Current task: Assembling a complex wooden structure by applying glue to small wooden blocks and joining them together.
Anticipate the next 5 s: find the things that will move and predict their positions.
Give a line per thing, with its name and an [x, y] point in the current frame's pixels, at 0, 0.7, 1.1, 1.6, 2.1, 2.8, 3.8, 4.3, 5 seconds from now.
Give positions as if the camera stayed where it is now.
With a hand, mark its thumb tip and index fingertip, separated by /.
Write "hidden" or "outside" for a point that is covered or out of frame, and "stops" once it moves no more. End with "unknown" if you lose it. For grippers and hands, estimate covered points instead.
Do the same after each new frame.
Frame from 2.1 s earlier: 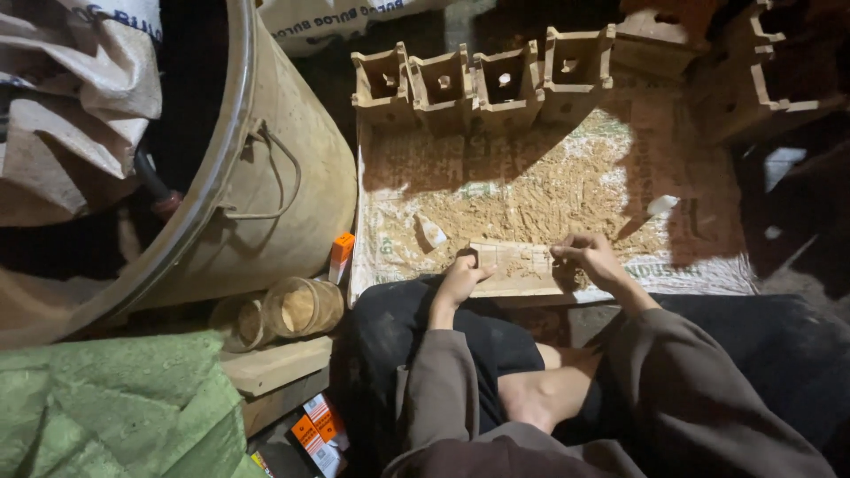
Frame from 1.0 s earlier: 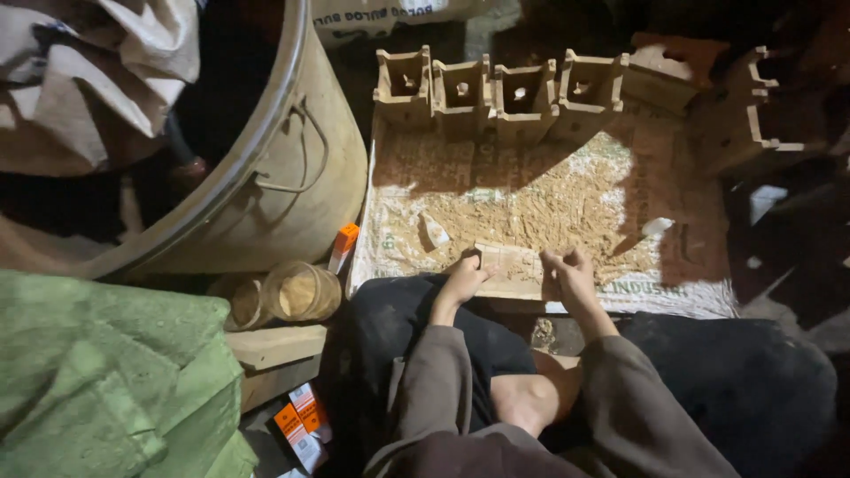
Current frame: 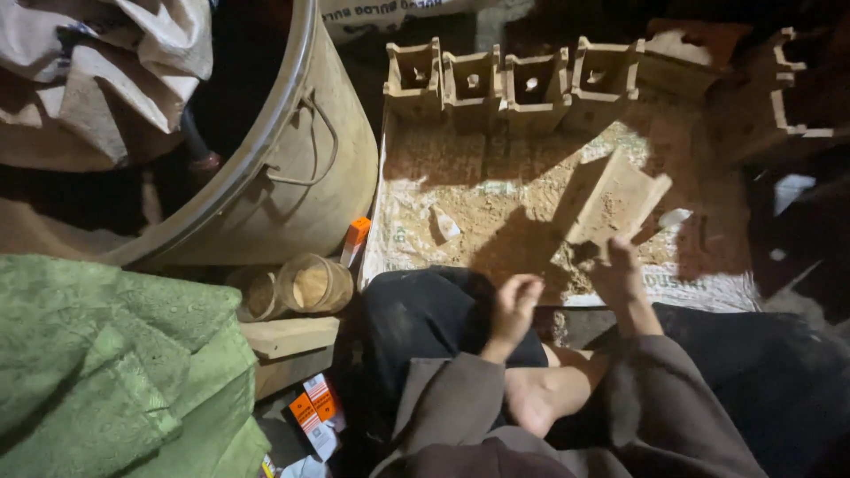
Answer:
wooden box frame: [611, 206] [506, 239] [521, 244] [525, 239] [525, 236] [518, 246] stops
left hand: [536, 280]/[536, 278] [481, 251]/[487, 258] [477, 256]/[493, 262] [485, 247]/[497, 259] [482, 247]/[501, 261] [480, 242]/[500, 250] [484, 236]/[502, 246] [479, 228]/[502, 245] [486, 228]/[501, 253]
right hand: [609, 232]/[604, 236] [593, 296]/[585, 281] [594, 295]/[587, 280] [531, 259]/[528, 261] [515, 265]/[507, 263] [512, 252]/[517, 217] [515, 262]/[527, 223] [505, 262]/[512, 223] [498, 266]/[507, 221]

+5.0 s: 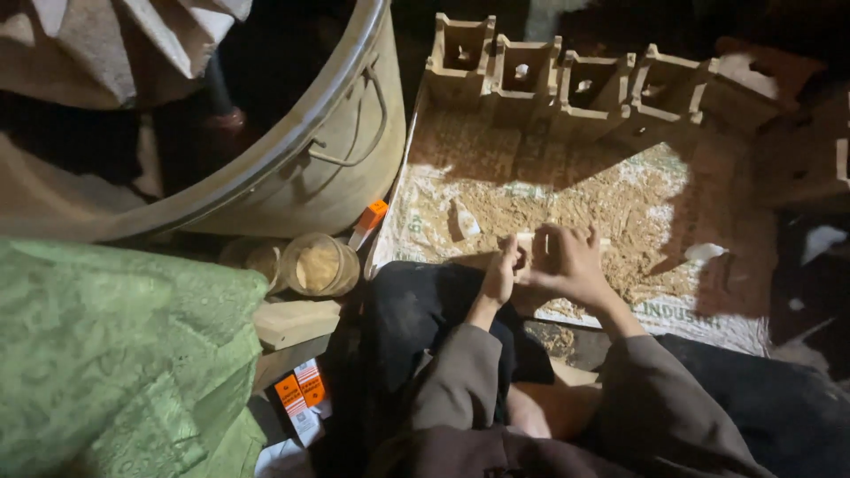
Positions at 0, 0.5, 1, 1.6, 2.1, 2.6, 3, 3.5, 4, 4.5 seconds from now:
wooden box frame: [550, 255] [560, 260] [562, 258] [565, 258] [563, 261] [568, 261] [548, 249] [546, 252] [539, 252] [535, 249]
left hand: [519, 235]/[528, 264] [549, 286]/[531, 279] [544, 269]/[530, 277] [555, 279]/[539, 279] [555, 277]/[528, 272] [546, 269]/[531, 270] [515, 253]/[508, 246] [532, 274]/[517, 260] [520, 265]/[508, 256] [521, 265]/[510, 256]
right hand: [524, 277]/[540, 231] [558, 267]/[580, 226] [545, 279]/[578, 228] [560, 273]/[586, 233] [629, 263]/[634, 242] [607, 314]/[616, 295] [613, 313]/[611, 313] [589, 292]/[592, 273] [610, 273]/[612, 271] [552, 276]/[546, 279]

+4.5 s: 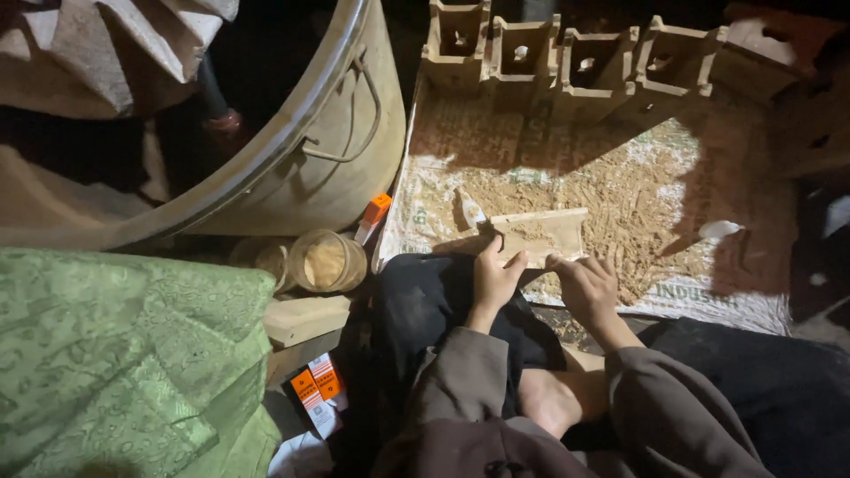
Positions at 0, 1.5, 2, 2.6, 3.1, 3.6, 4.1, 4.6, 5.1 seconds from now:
left hand: [525, 253]/[514, 245] [528, 250]/[515, 238] [509, 236]/[509, 235] [535, 260]/[510, 242] [539, 264]/[505, 240] [530, 252]/[504, 242] [535, 259]/[505, 241] stops
right hand: [558, 264]/[551, 267] [545, 255]/[581, 249] [536, 260]/[582, 253] [551, 245]/[578, 235] [630, 277]/[626, 270] [622, 263]/[629, 262] [579, 266]/[574, 271] [600, 258]/[596, 238] [577, 259]/[580, 259]

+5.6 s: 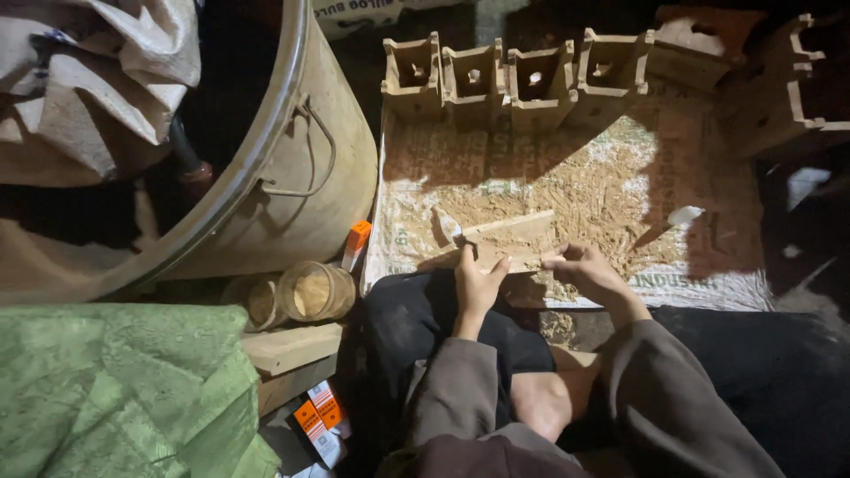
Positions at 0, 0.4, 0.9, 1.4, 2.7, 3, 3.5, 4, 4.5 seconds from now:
right hand: [542, 260]/[548, 259] [532, 262]/[548, 258] [514, 268]/[547, 265] [586, 237]/[583, 216] [560, 270]/[549, 261] [565, 255]/[566, 251] [557, 264]/[575, 253] [551, 265]/[570, 253] [552, 270]/[564, 244]

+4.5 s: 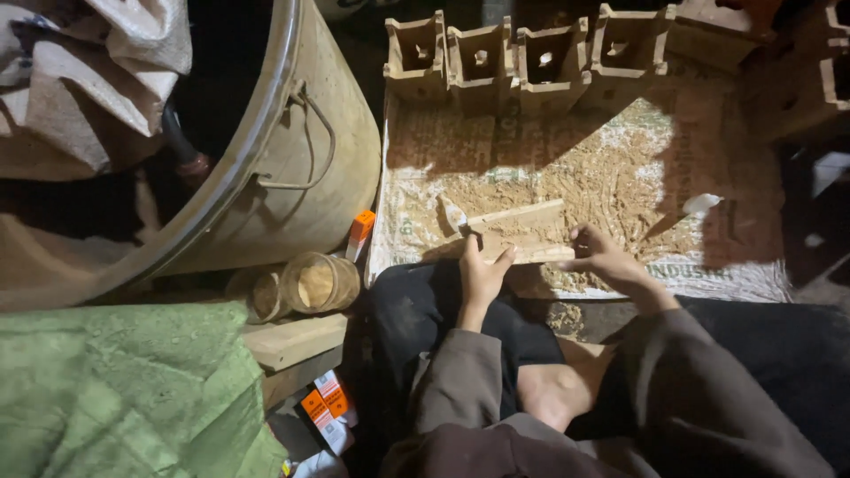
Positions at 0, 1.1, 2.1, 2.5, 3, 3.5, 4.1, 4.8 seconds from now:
right hand: [560, 265]/[574, 238] [568, 258]/[565, 260] [561, 250]/[562, 256] [559, 251]/[564, 257] [552, 253]/[569, 254] [528, 252]/[563, 247] [526, 256]/[561, 247] [505, 232]/[498, 177]

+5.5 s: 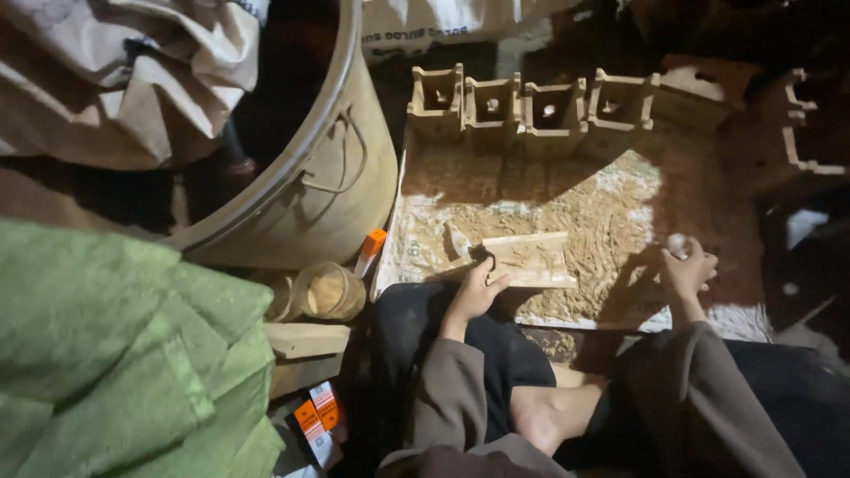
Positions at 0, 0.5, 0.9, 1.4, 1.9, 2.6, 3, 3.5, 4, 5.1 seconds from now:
wooden box frame: [527, 259] [528, 262] [551, 268] [561, 262] [560, 255] [560, 249] [560, 251] [560, 254] [560, 260] [558, 262]
small white glue bottle: [679, 244] [679, 250] [621, 281] [605, 293] [582, 304] [576, 302] [583, 301] [580, 301] [607, 295] [614, 293]
left hand: [510, 276]/[493, 256] [498, 264]/[490, 256] [533, 276]/[527, 263] [536, 288]/[533, 278] [544, 284]/[542, 283] [546, 275]/[546, 283] [545, 280]/[546, 288] [543, 284]/[544, 290] [542, 292]/[542, 294] [540, 294]/[539, 293]
right hand: [658, 245]/[682, 242] [665, 253]/[669, 248] [614, 284]/[616, 280] [602, 282]/[606, 290] [564, 313]/[589, 318] [566, 309]/[587, 320] [573, 307]/[592, 320] [570, 308]/[589, 317] [592, 300]/[612, 311] [601, 297]/[623, 305]

